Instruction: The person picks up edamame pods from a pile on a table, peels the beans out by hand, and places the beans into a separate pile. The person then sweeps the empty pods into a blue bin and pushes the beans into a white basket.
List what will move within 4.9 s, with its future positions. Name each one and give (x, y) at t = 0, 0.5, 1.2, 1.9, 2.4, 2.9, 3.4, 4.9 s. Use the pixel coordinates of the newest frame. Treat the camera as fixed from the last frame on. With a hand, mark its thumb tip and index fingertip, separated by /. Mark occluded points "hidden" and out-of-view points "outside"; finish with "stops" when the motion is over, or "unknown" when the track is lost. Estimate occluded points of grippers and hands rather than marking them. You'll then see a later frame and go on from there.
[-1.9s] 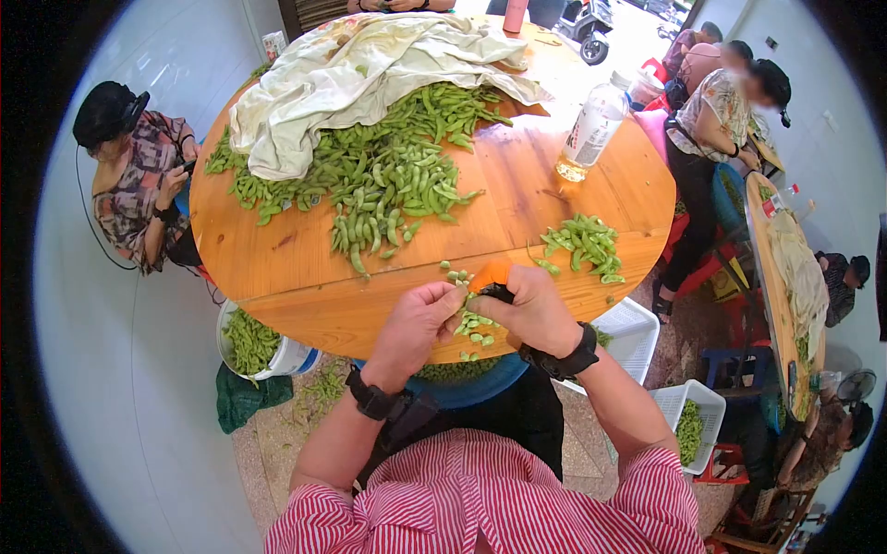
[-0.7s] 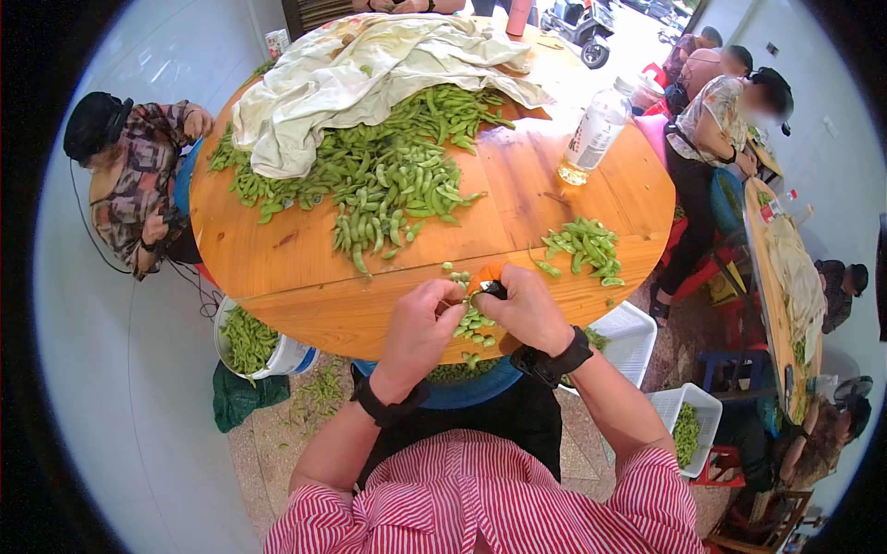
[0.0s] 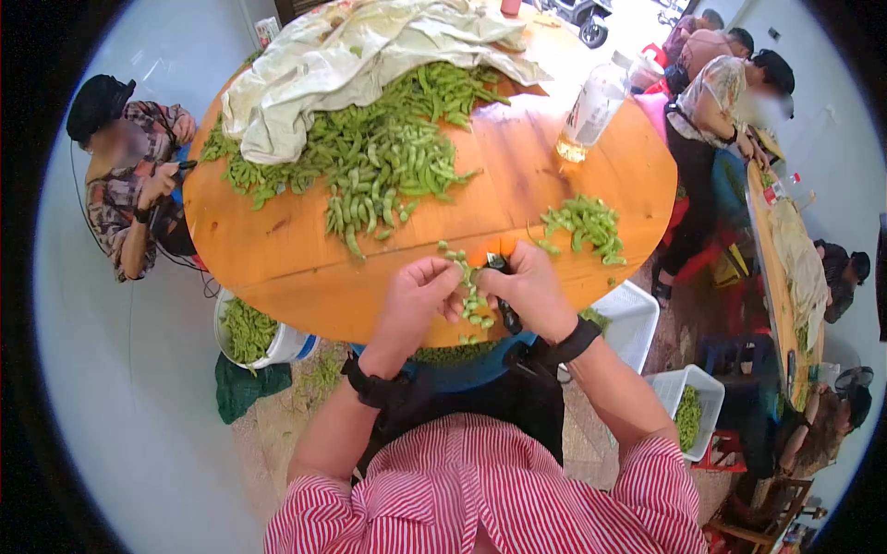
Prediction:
orange and black shelling tool: (496, 260) (531, 244) (497, 256) (482, 262) (485, 265) (485, 269) (492, 270) (492, 250)
green edamame pod: (468, 277) (515, 260) hidden hidden hidden hidden hidden hidden
green edamame pod: hidden hidden (395, 195) (462, 272) (466, 274) (467, 282) (470, 284) (467, 266)
left hand: (457, 268)/(463, 278) (464, 288)/(469, 275) (416, 222)/(408, 211) (464, 283)/(457, 272) (463, 286)/(463, 284) (459, 288)/(455, 287) (464, 293)/(459, 286) (456, 261)/(468, 265)
right hand: (477, 278)/(472, 273) (520, 255)/(526, 249) (504, 274)/(512, 274) (478, 276)/(481, 269) (485, 282)/(487, 273) (484, 289)/(488, 282) (483, 289)/(488, 280) (475, 265)/(474, 259)

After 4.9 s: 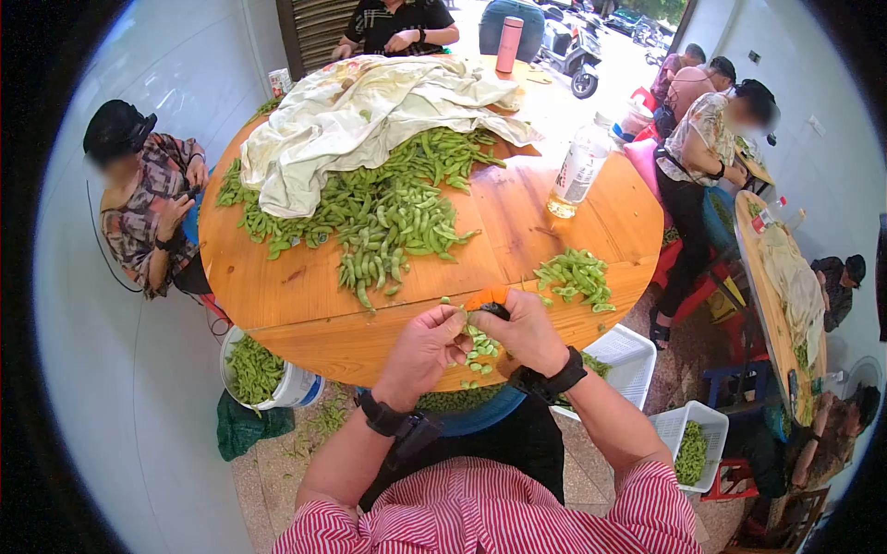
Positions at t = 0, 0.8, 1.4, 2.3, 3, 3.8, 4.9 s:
orange and black shelling tool: (489, 303) (493, 295) (501, 300) (496, 325) (499, 315) (494, 324) (499, 327)
green edamame pod: hidden hidden hidden hidden (433, 258) (478, 333) (482, 337)
left hand: (458, 314)/(468, 318) (458, 313)/(458, 313) (445, 314)/(457, 304) (454, 281)/(465, 274) (438, 274)/(429, 272) (471, 337)/(470, 334) (479, 341)/(472, 338)
right hand: (474, 317)/(473, 312) (480, 307)/(483, 300) (490, 306)/(505, 308) (488, 344)/(498, 331) (495, 328)/(496, 315) (492, 338)/(493, 332) (495, 338)/(494, 330)

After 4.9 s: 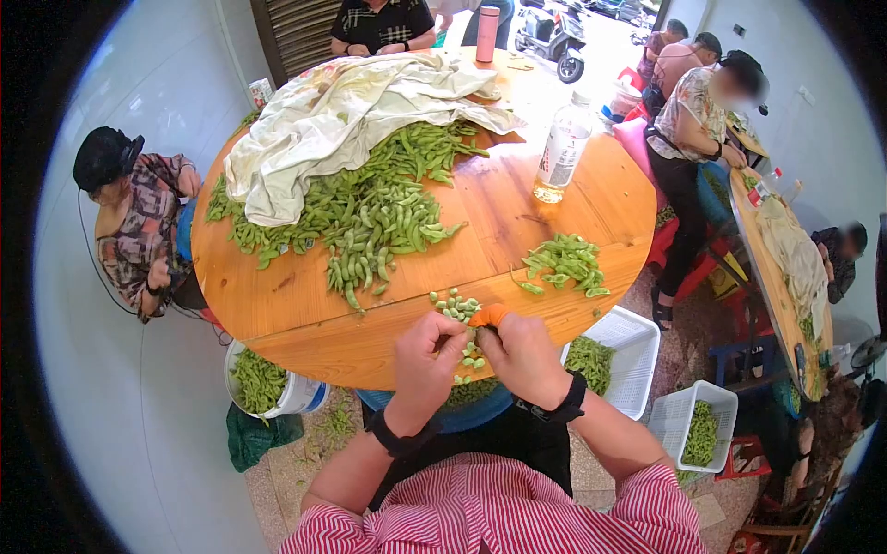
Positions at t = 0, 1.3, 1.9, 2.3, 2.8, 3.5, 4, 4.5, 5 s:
orange and black shelling tool: (486, 320) (484, 311) (481, 309) (475, 301) (485, 281) (529, 294) (574, 297) (610, 351) (597, 375)
pile of empty edamame pods: (565, 260) (565, 260) (565, 260) (565, 260) (565, 260) (565, 260) (565, 260) (576, 262) (587, 258)
green edamame pod: (470, 331) (466, 325) (461, 322) (465, 316) (472, 301) hidden hidden hidden hidden
left hand: (466, 335)/(459, 332) (456, 316)/(461, 324) (450, 306)/(460, 326) (455, 302)/(464, 318) (454, 302)/(466, 312) (399, 266)/(392, 263) (484, 286)/(484, 291) (565, 295)/(551, 252) (607, 276)/(575, 232)
right hand: (483, 332)/(482, 324) (482, 326)/(485, 325) (466, 322)/(471, 315) (466, 320)/(488, 315) (481, 296)/(484, 293) (529, 310)/(532, 297) (570, 308)/(569, 298) (604, 358)/(602, 352) (593, 384)/(590, 377)

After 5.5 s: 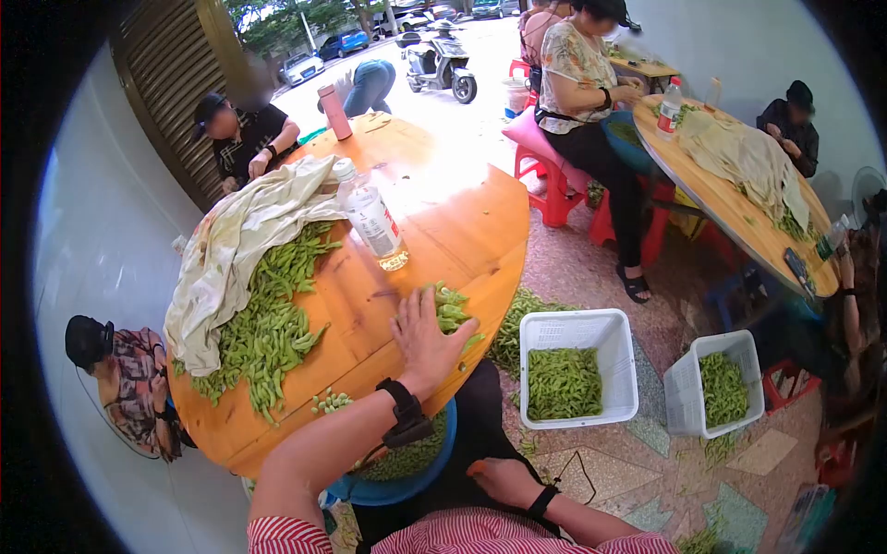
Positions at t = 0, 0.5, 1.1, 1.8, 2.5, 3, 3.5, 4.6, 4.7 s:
orange and black shelling tool: (477, 468) (474, 471) (470, 474) (465, 471) hidden hidden hidden (331, 436) (331, 436)
pile of empty edamame pods: (450, 309) (466, 304) (518, 342) (518, 342) hidden hidden hidden hidden hidden
green edamame pod: hidden hidden hidden hidden hidden hidden (270, 398) (320, 448) (323, 449)
left hand: (470, 325)/(429, 289) (484, 318)/(451, 285) (518, 371)/(505, 329) (339, 478)/(339, 472) (347, 503)/(344, 494) (267, 440)/(256, 427) (280, 415)/(276, 407) (316, 456)/(312, 449) (320, 453)/(315, 447)
right hand: (478, 475)/(472, 470) (467, 487)/(467, 487) (476, 484)/(470, 480) (469, 478)/(466, 475) (466, 472)/(465, 470) (465, 469)/(464, 466) (463, 469)/(465, 464) (330, 451)/(323, 435) (330, 453)/(325, 438)

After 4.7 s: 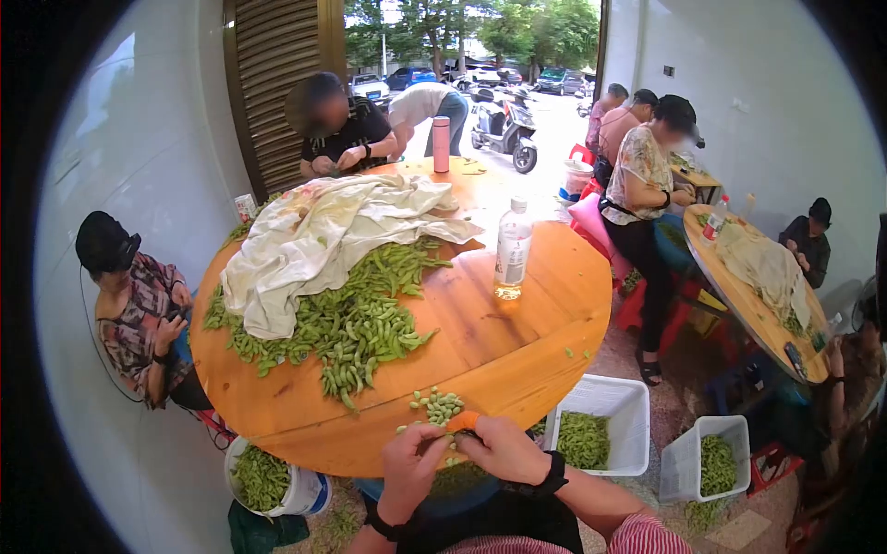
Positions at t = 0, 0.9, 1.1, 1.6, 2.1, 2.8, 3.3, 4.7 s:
orange and black shelling tool: (463, 424) (456, 416) (458, 410) (455, 399) (453, 388) (448, 384) (499, 337) (447, 387)
green edamame pod: (449, 436) (446, 426) (446, 423) (444, 414) (438, 400) (434, 395) hidden hidden
left hand: (446, 440)/(439, 434) (434, 421)/(436, 420) (435, 420)/(440, 419) (440, 415)/(433, 411) (425, 392)/(432, 398) (430, 389)/(440, 403) (424, 408)/(419, 402) (418, 391)/(428, 391)
right hand: (459, 440)/(452, 425) (458, 429)/(460, 424) (457, 425)/(449, 420) (453, 413)/(458, 415) (450, 401)/(447, 397) (442, 401)/(450, 394) (499, 350)/(502, 342) (436, 403)/(438, 412)

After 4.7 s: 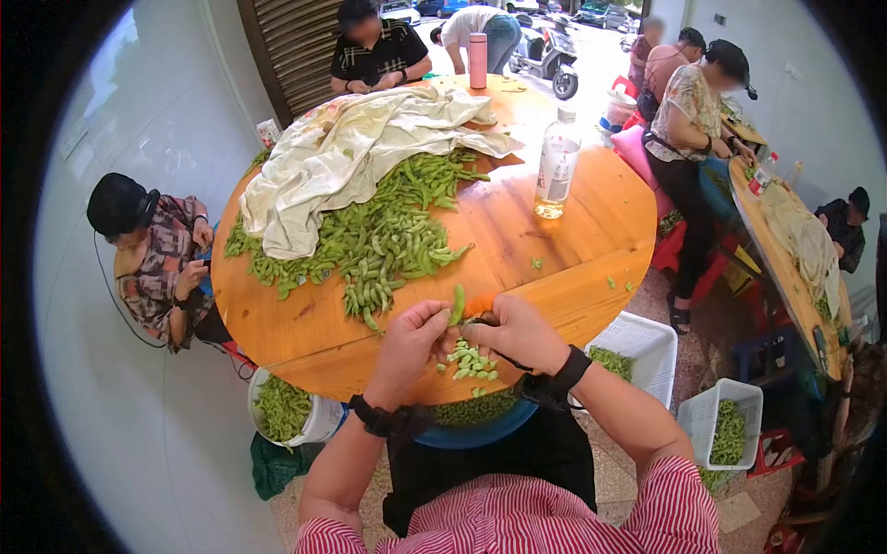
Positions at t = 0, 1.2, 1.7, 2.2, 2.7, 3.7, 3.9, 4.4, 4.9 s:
orange and black shelling tool: (480, 309) (506, 299) (507, 302) (500, 305) (503, 291) (476, 300) (485, 305) (470, 300) (454, 298)
green edamame pod: (457, 306) (483, 308) (486, 312) (491, 320) (487, 309) (460, 312) (459, 312) (452, 308) (443, 313)
left hand: (447, 312)/(458, 313) (468, 317)/(478, 312) (481, 329)/(476, 325) (486, 338)/(480, 329) (474, 308)/(479, 323) (452, 296)/(450, 318) (455, 297)/(462, 316) (449, 297)/(454, 322) (444, 294)/(453, 323)
right hand: (466, 326)/(468, 337) (498, 315)/(493, 315) (500, 318)/(496, 321) (505, 318)/(503, 311) (500, 313)/(496, 317) (470, 315)/(485, 320) (466, 315)/(488, 311) (454, 315)/(465, 328) (434, 317)/(444, 326)

